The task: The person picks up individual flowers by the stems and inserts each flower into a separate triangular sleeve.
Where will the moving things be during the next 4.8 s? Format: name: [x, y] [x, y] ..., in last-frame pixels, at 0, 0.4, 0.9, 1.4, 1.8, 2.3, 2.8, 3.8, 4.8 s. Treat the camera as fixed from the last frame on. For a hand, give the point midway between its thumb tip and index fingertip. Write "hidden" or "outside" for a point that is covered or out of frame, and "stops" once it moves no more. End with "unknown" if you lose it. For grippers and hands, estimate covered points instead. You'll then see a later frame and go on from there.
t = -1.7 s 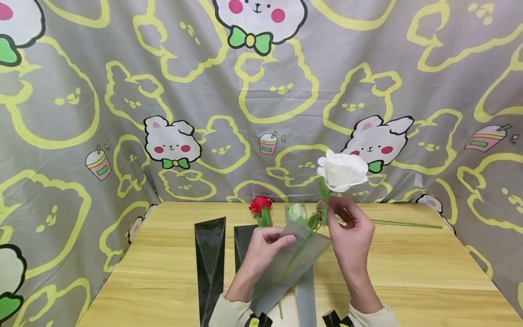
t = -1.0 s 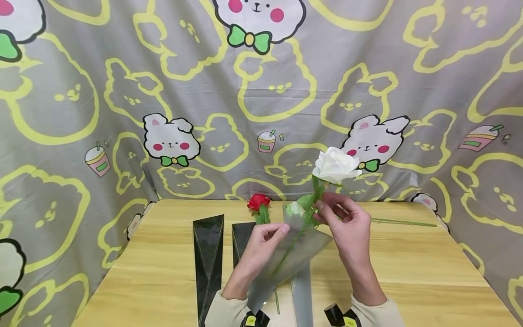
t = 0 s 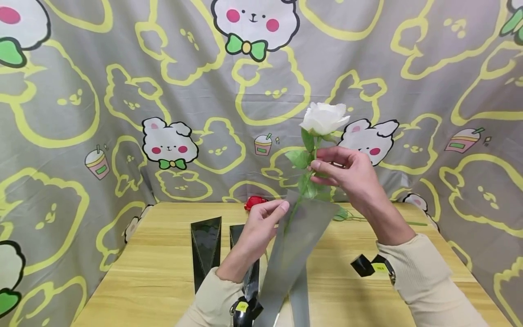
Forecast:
white rose: [324, 122] [295, 135] [291, 151] [294, 151] [309, 147] [293, 175] [284, 172] [275, 150] [247, 139]
translucent gray triangular sleeve: [290, 247] [288, 240] [283, 241] [285, 241] [286, 237] [285, 235] [279, 233] [277, 222] [268, 216]
left hand: [291, 205] [287, 199] [280, 195] [281, 200] [279, 200] [277, 202] [268, 193] [264, 161] [242, 149]
right hand: [313, 163] [302, 174] [297, 184] [297, 180] [302, 177] [291, 196] [304, 182] [302, 169] [287, 215]

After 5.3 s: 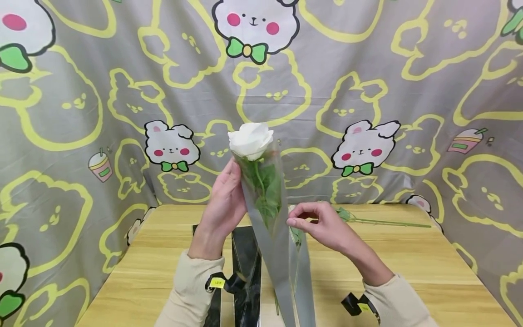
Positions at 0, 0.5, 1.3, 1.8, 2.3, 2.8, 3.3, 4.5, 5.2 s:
white rose: [251, 144] [273, 151] [268, 148] [265, 149] [268, 149] [270, 150] [269, 153] [267, 161] [266, 168]
translucent gray triangular sleeve: [269, 218] [278, 223] [272, 220] [272, 221] [261, 219] [275, 215] [273, 219] [270, 221] [257, 225]
left hand: [245, 152] [257, 160] [247, 175] [246, 174] [248, 174] [250, 173] [248, 173] [241, 166] [245, 165]
right hand: [290, 224] [297, 185] [293, 178] [291, 175] [291, 175] [295, 171] [298, 165] [294, 165] [288, 173]

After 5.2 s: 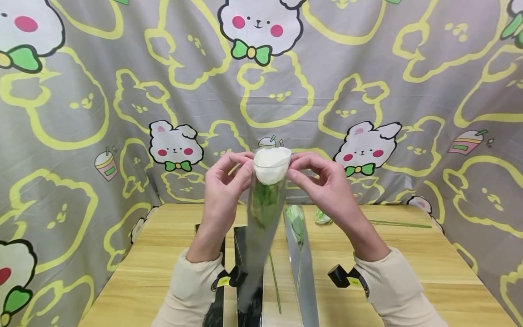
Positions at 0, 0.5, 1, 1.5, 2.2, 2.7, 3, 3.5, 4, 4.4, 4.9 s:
white rose: [271, 167] [274, 159] [265, 157] [278, 162] [279, 171] [280, 177] [276, 164] [269, 152] [276, 136] [271, 135] [251, 174]
translucent gray triangular sleeve: [262, 223] [277, 222] [272, 215] [275, 217] [270, 224] [280, 224] [286, 219] [288, 202] [284, 187] [272, 192] [258, 230]
left hand: [251, 165] [249, 161] [239, 155] [251, 159] [258, 164] [263, 166] [262, 158] [308, 213] [302, 225] [279, 217] [262, 228]
right hand: [292, 172] [300, 164] [288, 210] [301, 171] [298, 163] [296, 160] [296, 141] [288, 121] [301, 107] [306, 114] [326, 198]

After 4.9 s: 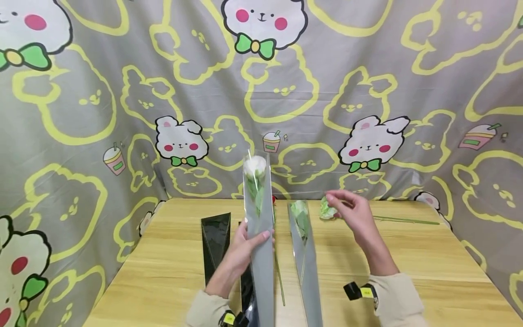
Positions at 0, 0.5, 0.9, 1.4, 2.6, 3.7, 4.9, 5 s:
white rose: [255, 169] [276, 194] [275, 200] stops
translucent gray triangular sleeve: [261, 225] [285, 243] [285, 245] [281, 239] stops
red rose: [274, 200] [274, 200] [274, 200] [274, 200] [257, 184] [321, 151] [372, 140] [385, 142]
black triangular sleeve: [216, 247] [216, 247] [216, 247] [216, 247] [219, 244] [264, 224] stops
left hand: [265, 223] [285, 240] [282, 242] [243, 233] [217, 224] [256, 209] [271, 224] [272, 225]
right hand: [331, 194] [334, 211] [334, 214] [288, 221] [271, 220] [319, 200] [350, 183] [357, 182]

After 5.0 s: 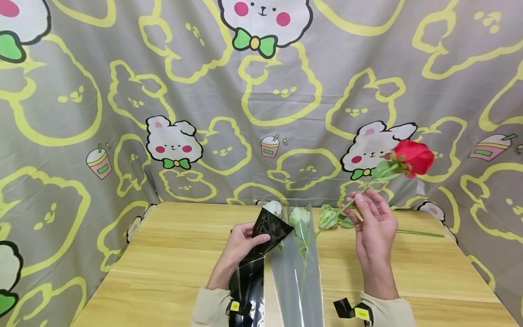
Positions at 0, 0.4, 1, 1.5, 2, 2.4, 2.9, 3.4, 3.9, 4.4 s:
red rose: [413, 159] [455, 167] [417, 157] [365, 161] [331, 158] [325, 162] [344, 181] [338, 183] [326, 177] [309, 158]
black triangular sleeve: [261, 243] [268, 244] [267, 244] [274, 244] [273, 246] [274, 246] [278, 252] [279, 252] [281, 258] [282, 252]
left hand: [269, 236] [274, 241] [276, 238] [283, 239] [284, 235] [284, 234] [288, 243] [291, 243] [286, 236] [268, 229]
right hand: [362, 193] [374, 193] [347, 196] [312, 205] [297, 213] [299, 214] [329, 203] [323, 207] [315, 203] [301, 191]

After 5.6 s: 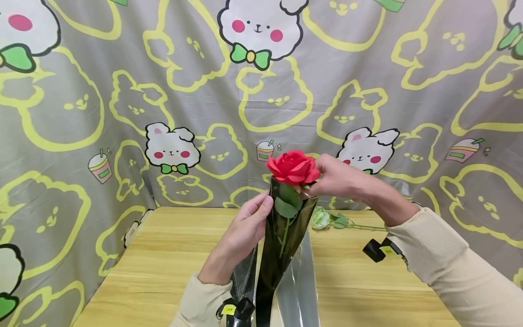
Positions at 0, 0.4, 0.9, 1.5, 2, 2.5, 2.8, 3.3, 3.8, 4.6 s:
red rose: [293, 169] [293, 179] [288, 181] [286, 182] [281, 170] [280, 181] [280, 169] [270, 164] [274, 155] [260, 142]
black triangular sleeve: [280, 236] [279, 239] [278, 240] [274, 238] [274, 234] [272, 239] [277, 240] [272, 235] [274, 229] [273, 210]
left hand: [277, 194] [276, 194] [273, 195] [273, 190] [267, 179] [266, 182] [264, 180] [255, 178] [259, 168] [248, 152]
right hand: [302, 196] [298, 203] [290, 203] [285, 199] [283, 193] [282, 198] [289, 196] [302, 177] [300, 167] [291, 202]

